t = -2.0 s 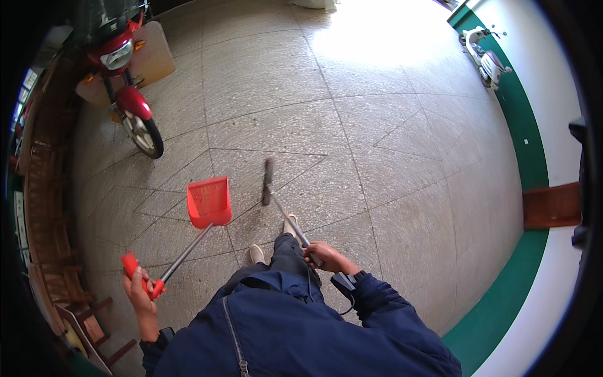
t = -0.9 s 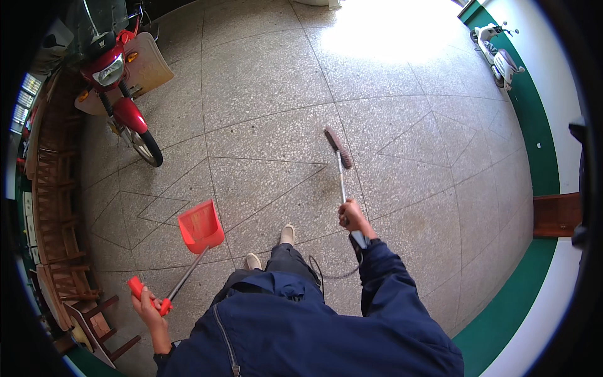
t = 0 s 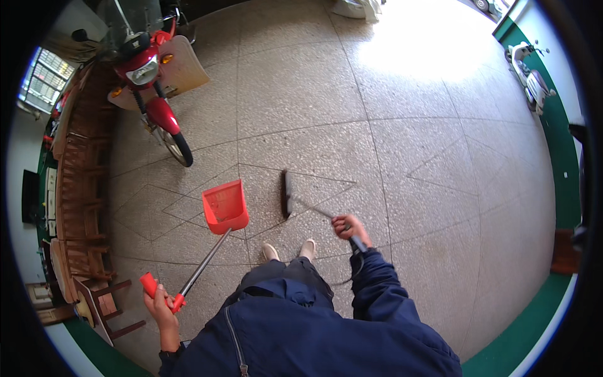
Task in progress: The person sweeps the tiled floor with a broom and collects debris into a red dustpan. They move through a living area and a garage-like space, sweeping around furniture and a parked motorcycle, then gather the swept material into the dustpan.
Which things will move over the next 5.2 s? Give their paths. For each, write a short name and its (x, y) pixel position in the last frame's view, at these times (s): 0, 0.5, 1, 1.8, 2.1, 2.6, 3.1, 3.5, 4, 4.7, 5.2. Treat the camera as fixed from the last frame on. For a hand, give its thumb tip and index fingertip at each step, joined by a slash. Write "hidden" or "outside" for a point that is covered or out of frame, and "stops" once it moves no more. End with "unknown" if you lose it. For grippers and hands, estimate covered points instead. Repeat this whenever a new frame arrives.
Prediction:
red long-handled dustpan: (225, 207) (219, 205) (214, 126) (202, 155) (217, 153) (260, 107) (268, 93) (233, 110) (208, 149) (198, 144) (205, 132)
broom with metal handle: (287, 194) (370, 138) (227, 184) (294, 121) (346, 98) (332, 110) (357, 84) (268, 78) (216, 120) (268, 101) (240, 78)
left hand: (159, 286)/(156, 280) (162, 248)/(160, 245) (140, 195)/(139, 190) (157, 188)/(155, 187) (168, 177)/(165, 178) (188, 142)/(185, 142) (196, 124)/(193, 125) (186, 150)/(185, 151) (184, 189)/(182, 191) (174, 179)/(172, 181) (178, 173)/(177, 175)
right hand: (335, 218)/(336, 219) (352, 211)/(354, 210) (264, 212)/(263, 215) (345, 145)/(345, 145) (362, 138)/(362, 139) (368, 149)/(369, 150) (366, 138)/(369, 140) (329, 128)/(330, 129) (282, 128)/(289, 130) (335, 102)/(337, 104) (306, 80)/(310, 80)

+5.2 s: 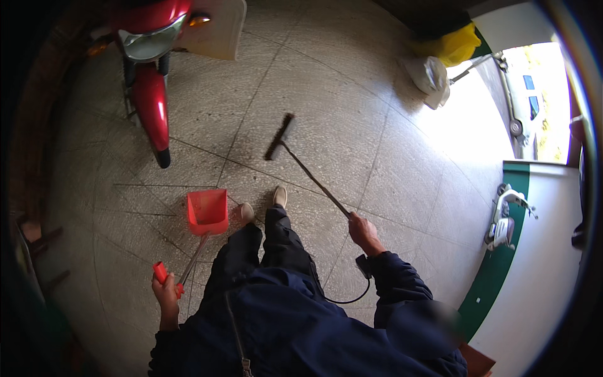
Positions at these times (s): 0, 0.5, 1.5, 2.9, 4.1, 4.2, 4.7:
red long-handled dustpan: (207, 212) (194, 215) (208, 178) (236, 115) (261, 106) (265, 109) (272, 137)
broom with metal handle: (280, 138) (175, 144) (216, 95) (222, 67) (370, 132) (365, 121) (293, 94)
left hand: (171, 275)/(167, 269) (185, 299)/(179, 297) (195, 261)/(189, 257) (213, 188)/(206, 186) (218, 161)/(214, 161) (215, 166)/(211, 165) (215, 191)/(210, 189)
right hand: (351, 222)/(353, 221) (252, 162)/(251, 159) (317, 149)/(309, 138) (329, 103)/(320, 97) (416, 187)/(414, 186) (412, 189)/(410, 186) (344, 156)/(341, 154)

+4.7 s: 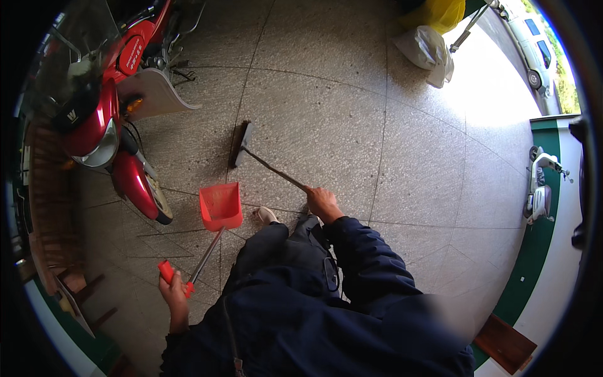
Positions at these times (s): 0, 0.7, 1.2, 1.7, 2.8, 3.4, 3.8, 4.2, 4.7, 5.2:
red long-handled dustpan: (220, 206) (264, 188) (275, 148) (262, 130) (269, 83) (240, 72) (228, 69) (220, 58) (220, 57) (219, 41)
broom with metal handle: (241, 144) (418, 184) (338, 102) (255, 71) (331, 48) (204, 51) (244, 44) (249, 24) (180, 30) (256, 28)
left hand: (176, 272)/(174, 269) (202, 236)/(199, 234) (219, 203)/(214, 202) (217, 189)/(214, 189) (244, 142)/(242, 144) (229, 117)/(225, 122) (220, 106)/(215, 112) (218, 89)/(214, 97) (243, 72)/(232, 86) (238, 45)/(231, 56)
right hand: (313, 196)/(311, 193) (443, 242)/(441, 243) (405, 184)/(401, 178) (330, 111)/(326, 112) (428, 94)/(422, 92) (287, 47)/(273, 49) (335, 39)/(324, 38) (344, 15)/(338, 15) (239, 22)/(235, 23) outside

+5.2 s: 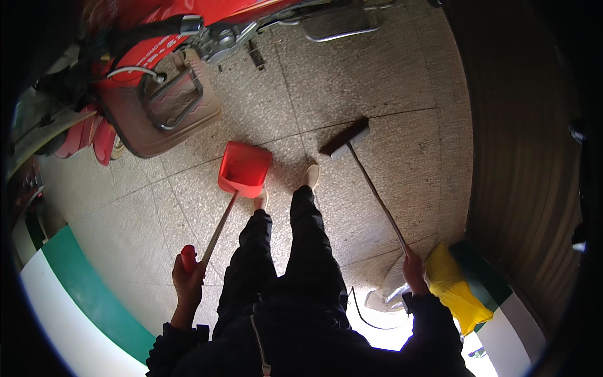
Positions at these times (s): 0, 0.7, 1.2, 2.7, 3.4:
red long-handled dustpan: (244, 170) (289, 146) (313, 156) (419, 108) (448, 56)
broom with metal handle: (345, 138) (337, 42) (373, 189) (430, 166) (449, 41)
left hand: (201, 265)/(194, 254) (217, 260)/(205, 246) (237, 225)/(231, 217) (374, 136)/(362, 126) (421, 67)/(413, 61)
right hand: (404, 256)/(406, 243) (393, 137)/(391, 123) (377, 299)/(380, 289) (432, 273)/(435, 263) (480, 157)/(479, 151)

